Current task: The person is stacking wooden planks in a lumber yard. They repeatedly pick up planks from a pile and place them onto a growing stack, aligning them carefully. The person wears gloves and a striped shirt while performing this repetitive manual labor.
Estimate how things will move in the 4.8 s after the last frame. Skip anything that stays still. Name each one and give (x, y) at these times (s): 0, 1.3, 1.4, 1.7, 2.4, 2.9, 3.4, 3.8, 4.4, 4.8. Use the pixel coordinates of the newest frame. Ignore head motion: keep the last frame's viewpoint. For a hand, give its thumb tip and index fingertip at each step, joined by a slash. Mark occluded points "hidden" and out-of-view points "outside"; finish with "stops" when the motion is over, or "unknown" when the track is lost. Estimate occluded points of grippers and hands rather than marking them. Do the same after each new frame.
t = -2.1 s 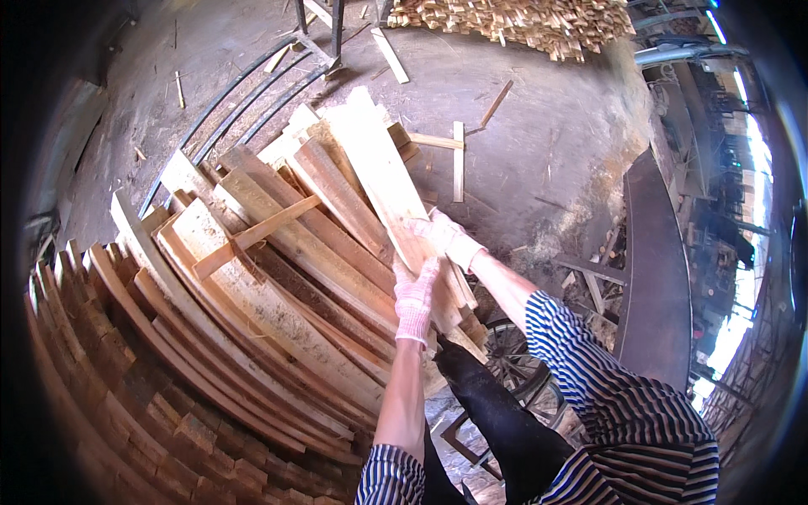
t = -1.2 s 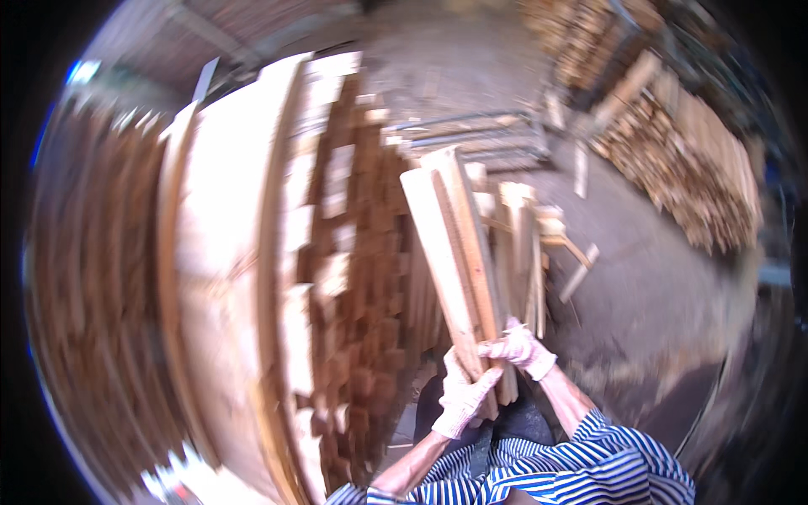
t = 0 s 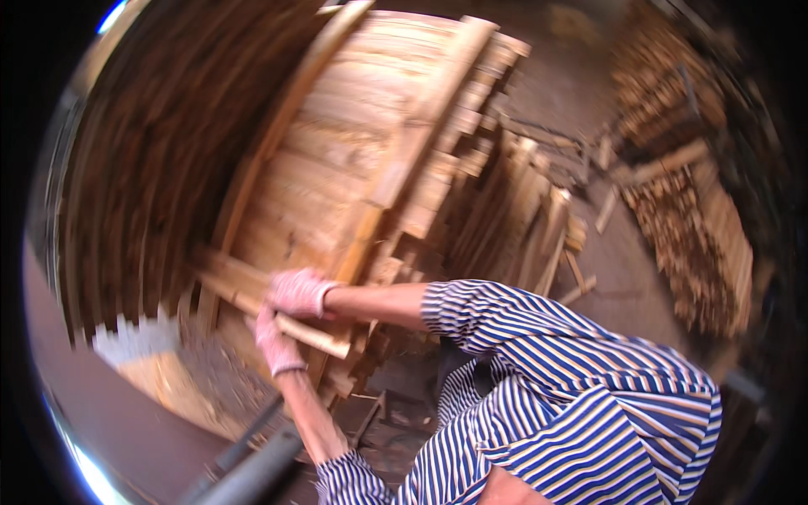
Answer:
wide orange wooden plank: hidden hidden hidden hidden (475, 213) (490, 224) (489, 227) (505, 240) (556, 292) (548, 289)
light wooden plank: hidden hidden hidden hidden hidden hidden hidden (533, 223) (575, 260) (563, 263)
long yellowish wooden plank: hidden (463, 233) (470, 235) (500, 218) (496, 236) (510, 223) (503, 229) (529, 238) (584, 274) (567, 298)
brown wooden plank: hidden hidden hidden hidden hidden hidden hidden (537, 225) (576, 254) (562, 259)
left hand: (256, 320)/(262, 313) (441, 311)/(430, 304) (445, 310)/(434, 303) (480, 301)/(459, 295) (462, 252)/(436, 258) (468, 254)/(450, 255) (470, 260)/(467, 267) (500, 263)/(506, 266) (586, 289)/(580, 296) (560, 284)/(556, 291)
right hand: (272, 322)/(277, 318) (468, 263)/(484, 256) (468, 265)/(485, 257) (495, 272)/(509, 263) (481, 272)/(507, 263) (491, 256)/(509, 266) (487, 258)/(496, 262) (512, 265)/(522, 261) (581, 265)/(571, 281) (558, 265)/(551, 267)

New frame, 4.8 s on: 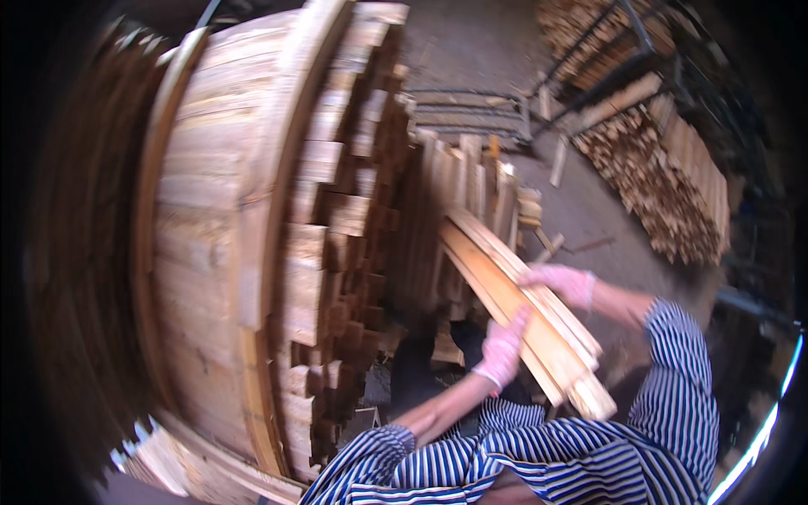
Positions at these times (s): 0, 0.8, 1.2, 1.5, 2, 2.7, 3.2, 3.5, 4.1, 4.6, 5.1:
tan wooden plank: hidden (217, 435) (217, 435) (218, 431) (221, 445) (226, 456) (226, 456) (226, 456) (226, 456) (225, 456) (222, 474)
wide orange wooden plank: (511, 309) (220, 373) (211, 404) stops
light wooden plank: (524, 297) (168, 493) outside outside outside (182, 457) (188, 414) (191, 405) (192, 375) (197, 340) (197, 340)
long yellowish wooden plank: (537, 316) (294, 326) (247, 327) (247, 327) (232, 345) (260, 77) stops
brown wooden plank: (524, 278) (170, 334) (179, 303) (170, 239) (168, 249) stops
left hand: (525, 308)/(522, 307) (285, 340)/(233, 341) (210, 407)/(175, 423) (225, 417)/(198, 432) (228, 427)/(201, 440) (216, 447)/(199, 446) (208, 428)/(208, 435) (217, 436)/(217, 442) (191, 426)/(198, 425) (198, 428)/(204, 425) (203, 430)/(205, 425)
right hand: (520, 283)/(512, 280) (196, 343)/(199, 296) (186, 305)/(169, 237) (209, 231)/(178, 179) (172, 351)/(179, 333) (189, 376)/(159, 339) (205, 370)/(171, 334) (204, 369)/(170, 331) (195, 353)/(166, 318) (212, 441)/(210, 420) (191, 385)/(163, 359)

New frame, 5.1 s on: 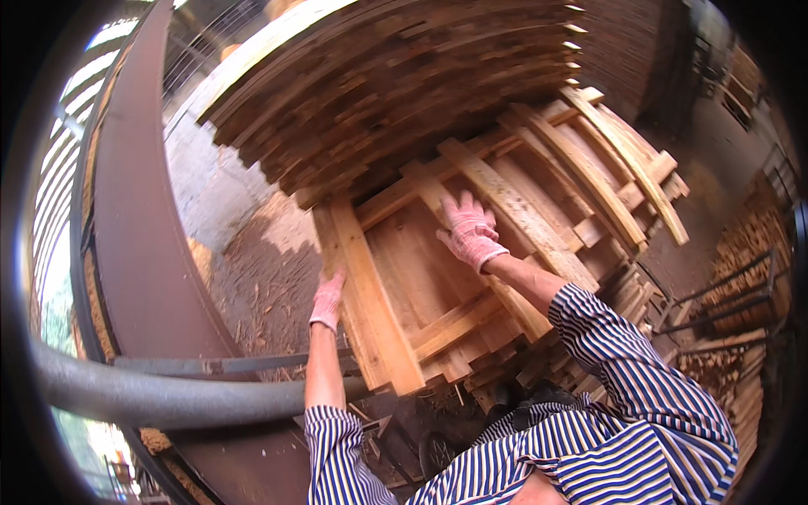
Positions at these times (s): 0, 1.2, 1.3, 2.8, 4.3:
wide orange wooden plank: (477, 252) (376, 298) (376, 298) (376, 298) hidden
light wooden plank: (521, 212) (401, 282) (368, 290) (368, 290) hidden
brown wooden plank: (583, 174) (583, 174) (583, 174) (447, 277) hidden
left hand: (341, 269)/(330, 270) (339, 264)/(346, 265) (302, 281)/(302, 284) (323, 271)/(321, 267) (564, 347)/(554, 319)
right hand: (436, 230)/(442, 195) (382, 261)/(381, 237) (374, 243)/(368, 206) (390, 259)/(387, 242) (581, 341)/(589, 356)

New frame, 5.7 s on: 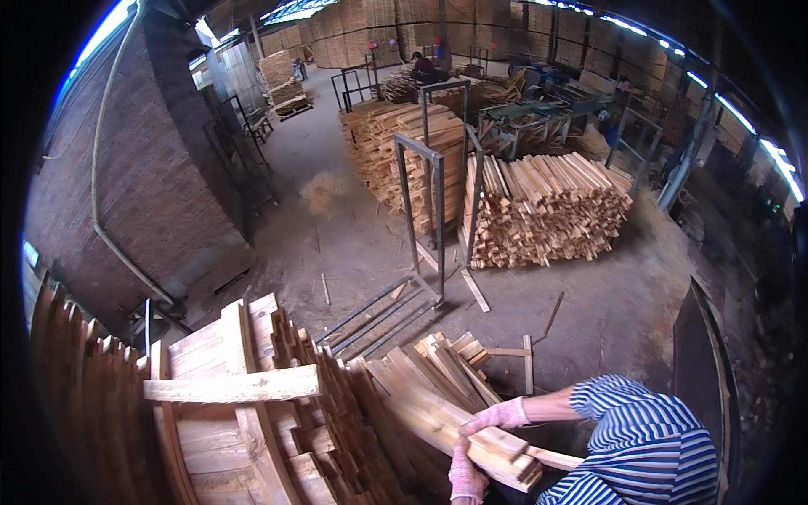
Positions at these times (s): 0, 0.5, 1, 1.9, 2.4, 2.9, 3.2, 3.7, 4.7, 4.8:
short wooden plank: (448, 407) (368, 366) outside outside outside stops
long brown wooden plank: (467, 423) (407, 403) outside (267, 483) (277, 497) outside outside outside hidden hidden
pale yellow wooden plank: (444, 419) (350, 393) outside hidden hidden hidden hidden hidden outside outside
thick pale wooden plank: (439, 432) (338, 417) outside hidden hidden hidden hidden hidden outside outside
left hand: (463, 439)/(473, 435) (340, 454)/(328, 402) outside/(246, 504) unknown
right hand: (462, 432)/(458, 442) (444, 468)/(402, 434) outside outside/(203, 481) outside outside outside unknown

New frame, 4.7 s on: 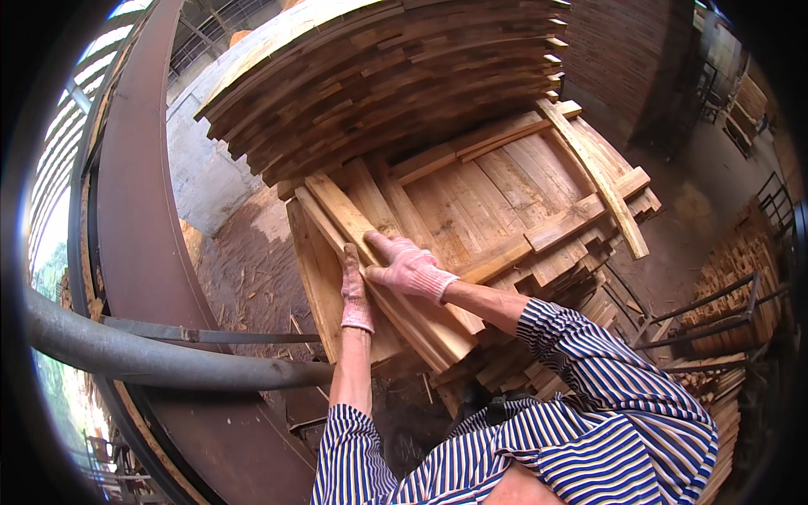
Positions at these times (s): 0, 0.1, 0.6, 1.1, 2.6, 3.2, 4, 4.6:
long yellowish wooden plank: (598, 174) (598, 174) (598, 174) (598, 174) (598, 174) (515, 192) (456, 243) hidden
pale yellow wooden plank: (389, 263) (403, 258) (415, 234) (402, 246) (428, 244) (428, 244) hidden hidden
thick pale wooden plank: (369, 280) (367, 284) (367, 285) (367, 285) (436, 232) (414, 240) hidden hidden
left hand: (348, 251)/(363, 246) (330, 256)/(358, 252) (319, 258)/(355, 249) (325, 260)/(348, 256) (297, 272)/(311, 279) (271, 284)/(282, 295) (283, 284)/(292, 286) (456, 390)/(444, 395)
right hand: (367, 275)/(372, 236) (385, 263)/(392, 230) (392, 232)/(400, 214) (373, 241)/(381, 221) (425, 233)/(428, 203) (514, 203)/(515, 192) (433, 202)/(438, 182) (556, 374)/(560, 374)

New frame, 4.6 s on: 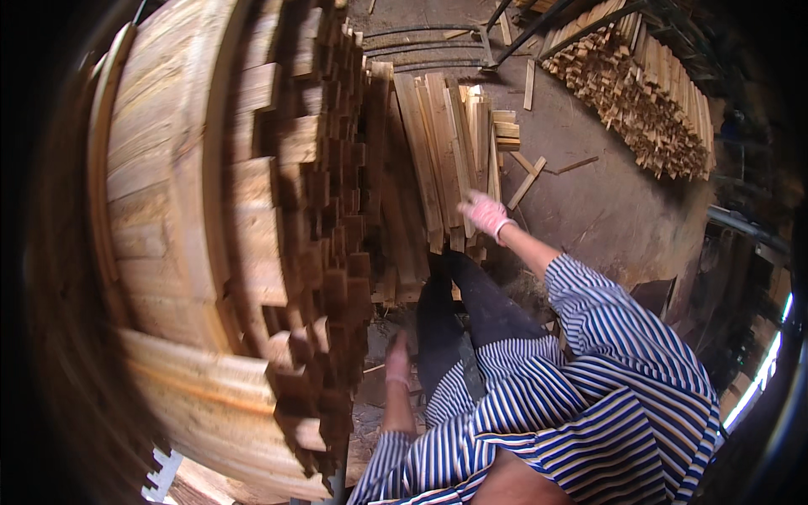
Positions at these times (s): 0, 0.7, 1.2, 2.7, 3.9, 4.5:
rough yellowish wooden plank: (410, 189) (414, 179) (449, 184) outside (150, 450) outside
knotted wooden plank: hidden (404, 181) (437, 199) outside (221, 437) (206, 463)
long pale wooden plank: hidden (391, 198) (423, 223) (195, 475) (252, 404) (235, 401)
left hand: (402, 331)/(403, 335) (411, 250)/(402, 254) (425, 218)/(443, 219) (196, 492)/(161, 446) (221, 417)/(211, 405) (222, 418)/(209, 398)
right hand: (459, 206)/(463, 193) (428, 257)/(441, 247) (456, 242)/(452, 230) (226, 462)/(148, 442) (178, 378)/(133, 332) (216, 458)/(175, 406)

